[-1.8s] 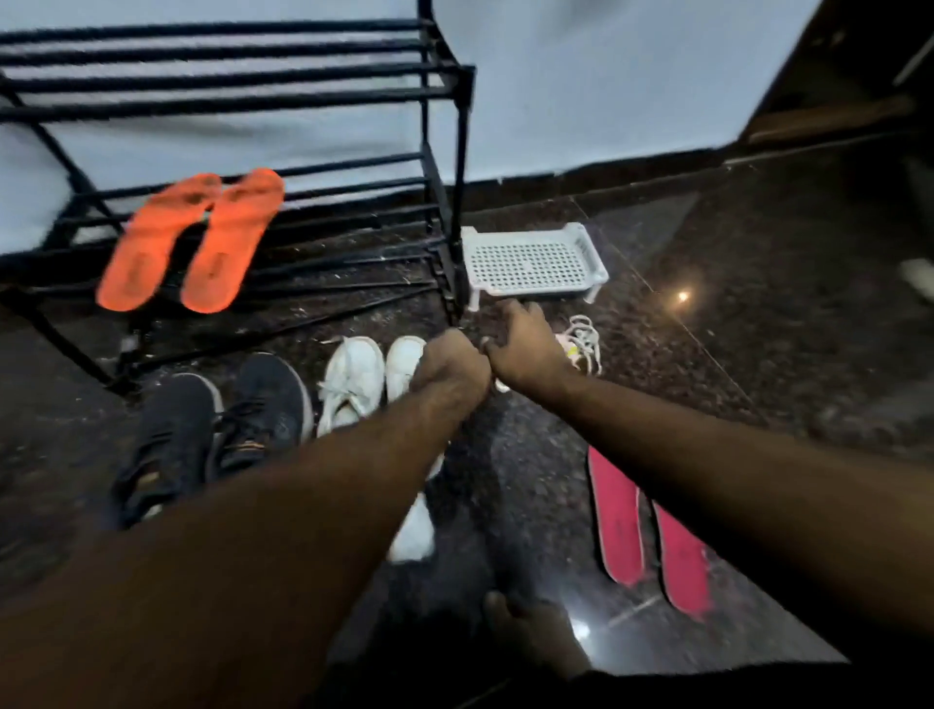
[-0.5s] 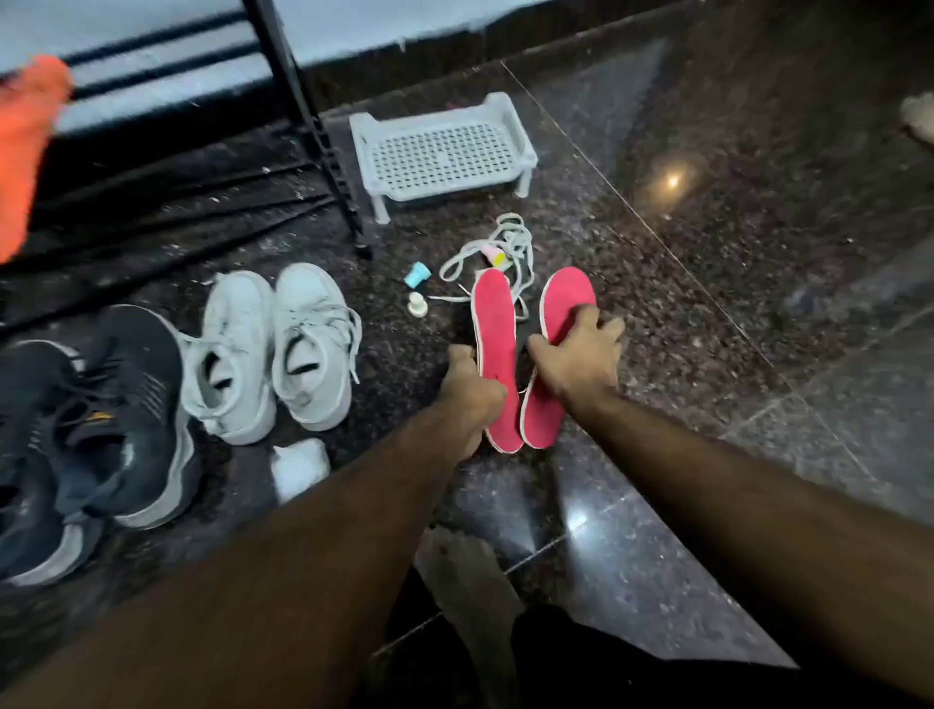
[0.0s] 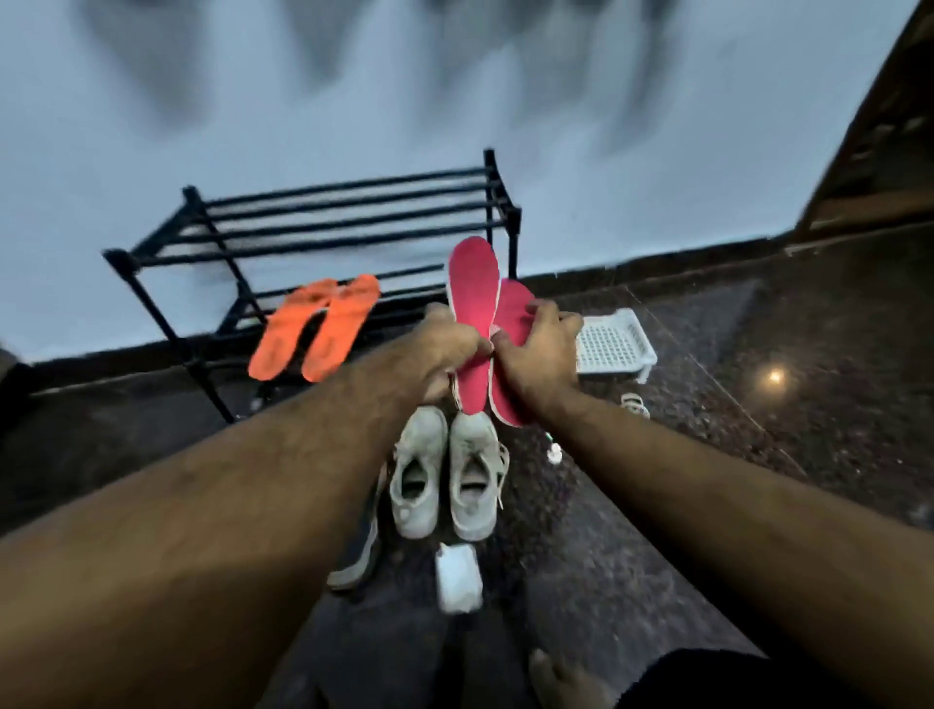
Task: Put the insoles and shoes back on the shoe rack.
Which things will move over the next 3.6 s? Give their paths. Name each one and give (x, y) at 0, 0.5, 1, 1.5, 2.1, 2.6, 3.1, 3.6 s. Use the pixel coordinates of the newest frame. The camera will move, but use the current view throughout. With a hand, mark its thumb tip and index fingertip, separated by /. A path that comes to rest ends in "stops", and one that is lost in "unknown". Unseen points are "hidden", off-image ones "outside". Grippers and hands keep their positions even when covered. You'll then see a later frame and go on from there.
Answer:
pink insole: (473, 314) (395, 317) (338, 319) (377, 335) (389, 324) (398, 310) (395, 297) (412, 298)
pink insole: (511, 351) (443, 346) (388, 342) (445, 320) (465, 300) stops

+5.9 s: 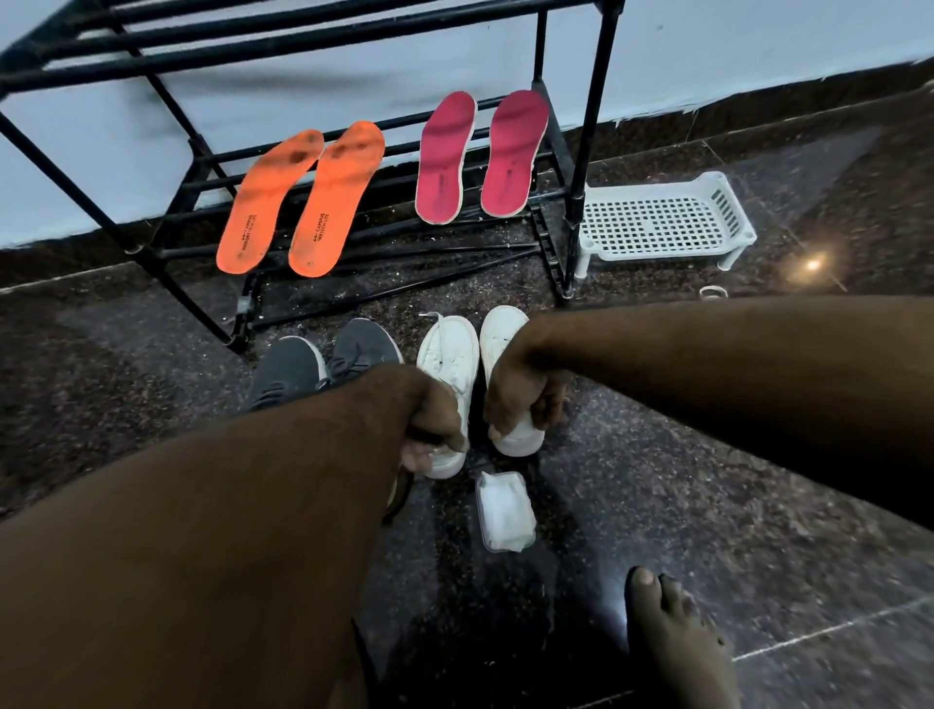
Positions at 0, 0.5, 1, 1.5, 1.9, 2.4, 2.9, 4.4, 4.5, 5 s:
white sneaker: (448, 387) (449, 386) (440, 356) (390, 382) (347, 215) outside outside outside outside outside
white sneaker: (509, 380) (515, 378) (536, 349) (553, 320) (552, 182) outside outside outside outside outside
left hand: (464, 458)/(433, 452) (453, 448)/(469, 418) (427, 362)/(406, 315) (439, 369)/(367, 320) (447, 241)/(274, 119) outside (313, 0)/outside (398, 5)/outside (398, 4)/outside (398, 130)/(373, 32)
right hand: (498, 435)/(501, 419) (518, 438)/(522, 420) (535, 369)/(526, 345) (567, 385)/(574, 275) (608, 244)/(609, 109) (481, 6)/outside (511, 68)/outside outside outside (483, 126)/(474, 20)

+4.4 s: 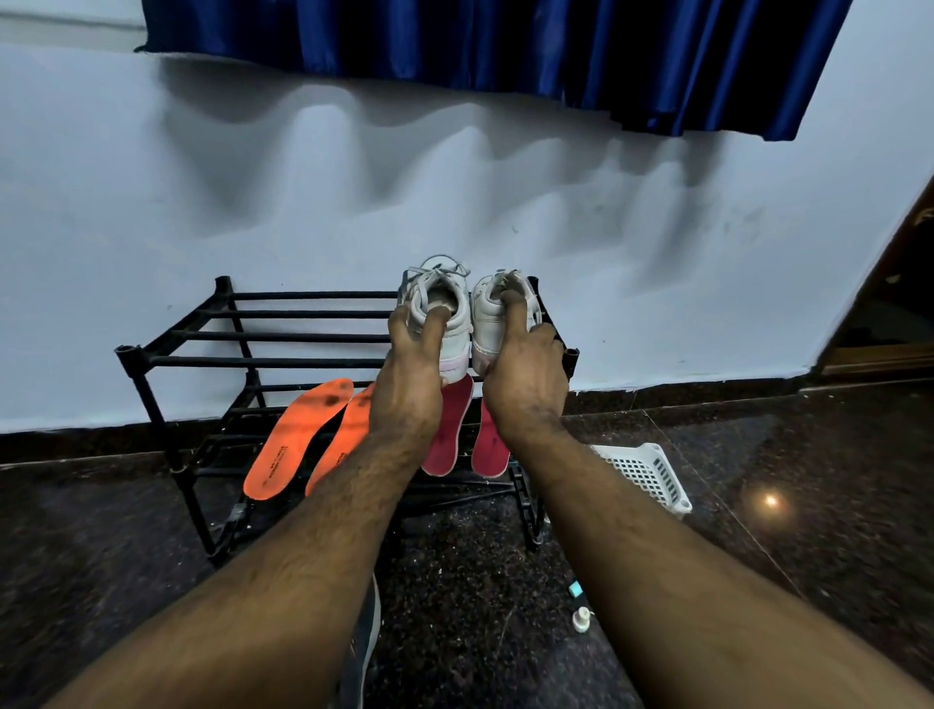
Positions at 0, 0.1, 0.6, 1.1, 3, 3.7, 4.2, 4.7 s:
dark grey sneaker: hidden hidden hidden outside (46, 563) (134, 261) (256, 313) (238, 312)
dark grey sneaker: (363, 636) (363, 636) (363, 636) (363, 636) (188, 590) (212, 261) (316, 310) (305, 309)
left hand: (438, 369)/(449, 312) (437, 365)/(452, 298) (422, 427)/(418, 373) (262, 660)/(264, 634) (73, 580)/(110, 500) (175, 336)/(152, 259) (246, 358)/(252, 310) (267, 371)/(252, 305)
right hand: (500, 365)/(513, 291) (504, 357)/(513, 286) (480, 433)/(482, 377) (308, 654)/(321, 582) (211, 519)/(227, 497) (245, 294)/(245, 253) (350, 345)/(328, 301) (341, 344)/(329, 286)

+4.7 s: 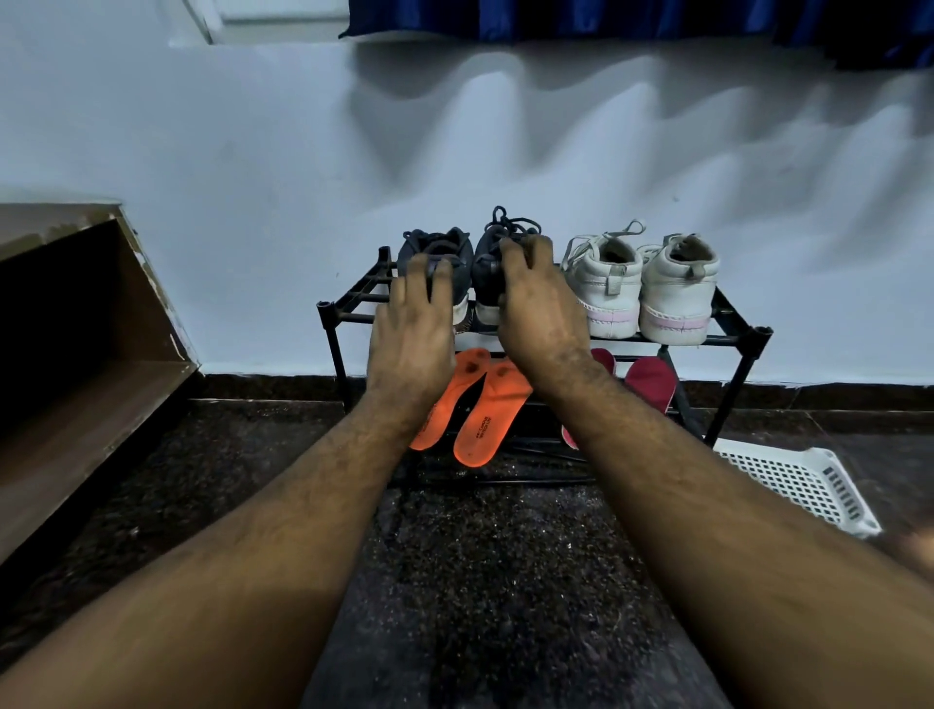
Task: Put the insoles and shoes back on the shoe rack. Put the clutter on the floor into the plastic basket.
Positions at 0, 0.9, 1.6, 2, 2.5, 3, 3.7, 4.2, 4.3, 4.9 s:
small translucent white box: outside outside outside outside (675, 695) (691, 677) (713, 678) (702, 691) stops
white plastic basket: (795, 485) (795, 485) (795, 485) (795, 485) (795, 485) (795, 485) (795, 485) (795, 485) (795, 485) (770, 487)
left hand: (448, 329)/(440, 266) outside/(556, 649) outside/(619, 690) outside/(646, 673) outside/(650, 643) outside/(685, 663) outside/(699, 632) (776, 645)/(754, 572) (776, 623)/(760, 556) (739, 537)/(736, 490)
right hand: (516, 307)/(509, 249) (600, 670)/(609, 648) outside outside outside/(711, 693) outside/(730, 686) outside/(772, 655) (854, 681)/(827, 602) (871, 661)/(844, 598) (800, 562)/(800, 516)

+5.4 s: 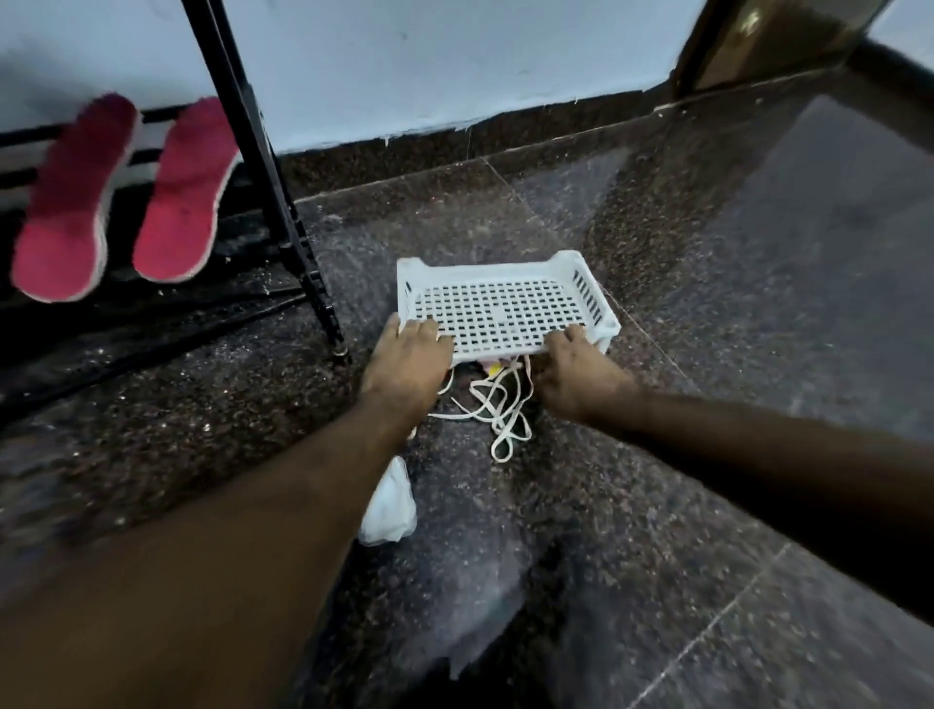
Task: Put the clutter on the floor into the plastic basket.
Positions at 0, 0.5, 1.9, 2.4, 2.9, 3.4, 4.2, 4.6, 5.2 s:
small translucent white box: (388, 504) (388, 504) (386, 504) (372, 509) (432, 476) (499, 532) (476, 627) stops
white plastic basket: (501, 310) (557, 375) (582, 514) (582, 514) (582, 514) (582, 514) (567, 553) (561, 587) (558, 592)
left hand: (430, 356)/(441, 344) (442, 403)/(469, 379) (376, 530)/(364, 496) (329, 494)/(368, 512) (374, 450)/(426, 463) (458, 477)/(461, 503) (449, 465)/(430, 441) (427, 497)/(429, 484) (405, 458)/(393, 432)
right hand: (541, 374)/(551, 352) (587, 469)/(597, 439) (463, 539)/(460, 507) (375, 516)/(411, 460) (443, 494)/(472, 434) (494, 543)/(514, 489) (496, 470)/(483, 452) (470, 499)/(468, 487) (424, 429)/(400, 405)

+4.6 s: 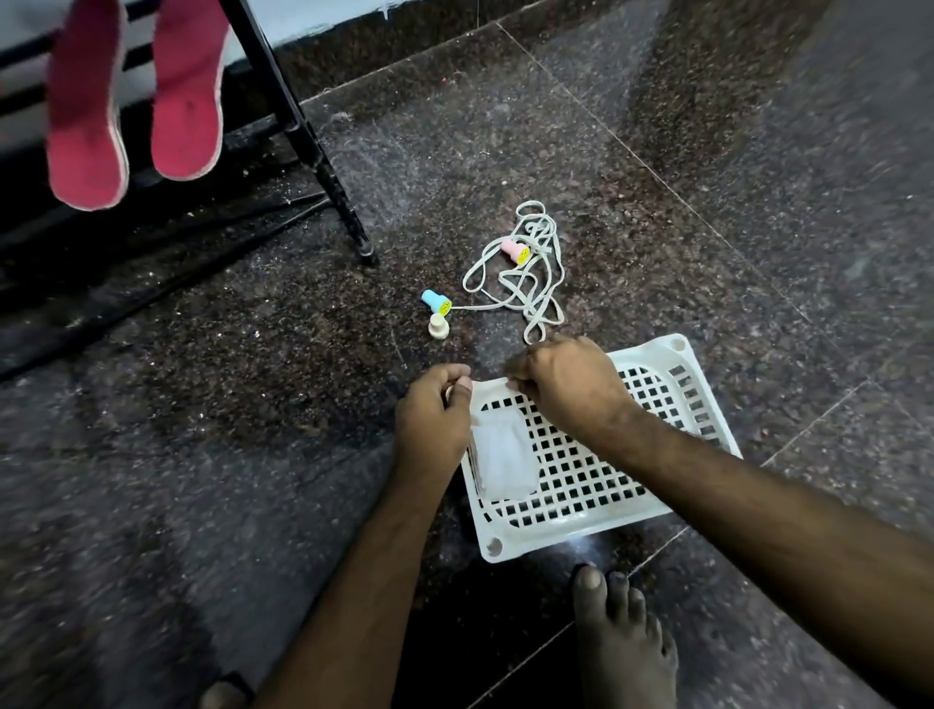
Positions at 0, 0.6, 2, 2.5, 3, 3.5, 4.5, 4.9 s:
small cream stamp toy: (438, 326) (437, 328) (527, 375) (534, 390) (541, 406) stops
small blue stamp toy: (436, 301) (438, 307) (556, 402) (565, 399) stops
small pink stamp toy: (515, 251) (515, 251) (515, 251) (515, 251) (515, 251) (534, 284) (604, 395) (602, 398)
left hand: (463, 377)/(465, 367) (441, 347)/(427, 324) (535, 388)/(537, 336) (560, 415)/(558, 351) (499, 299)/(492, 265) (497, 318)/(493, 293) (592, 409)/(570, 353) (578, 412)/(569, 350)
right hand: (505, 378)/(503, 369) (456, 319)/(430, 298) (551, 411)/(553, 390) (557, 423)/(565, 363) (525, 296)/(528, 273) (514, 290)/(523, 286) (595, 399)/(600, 375) (593, 352)/(588, 339)

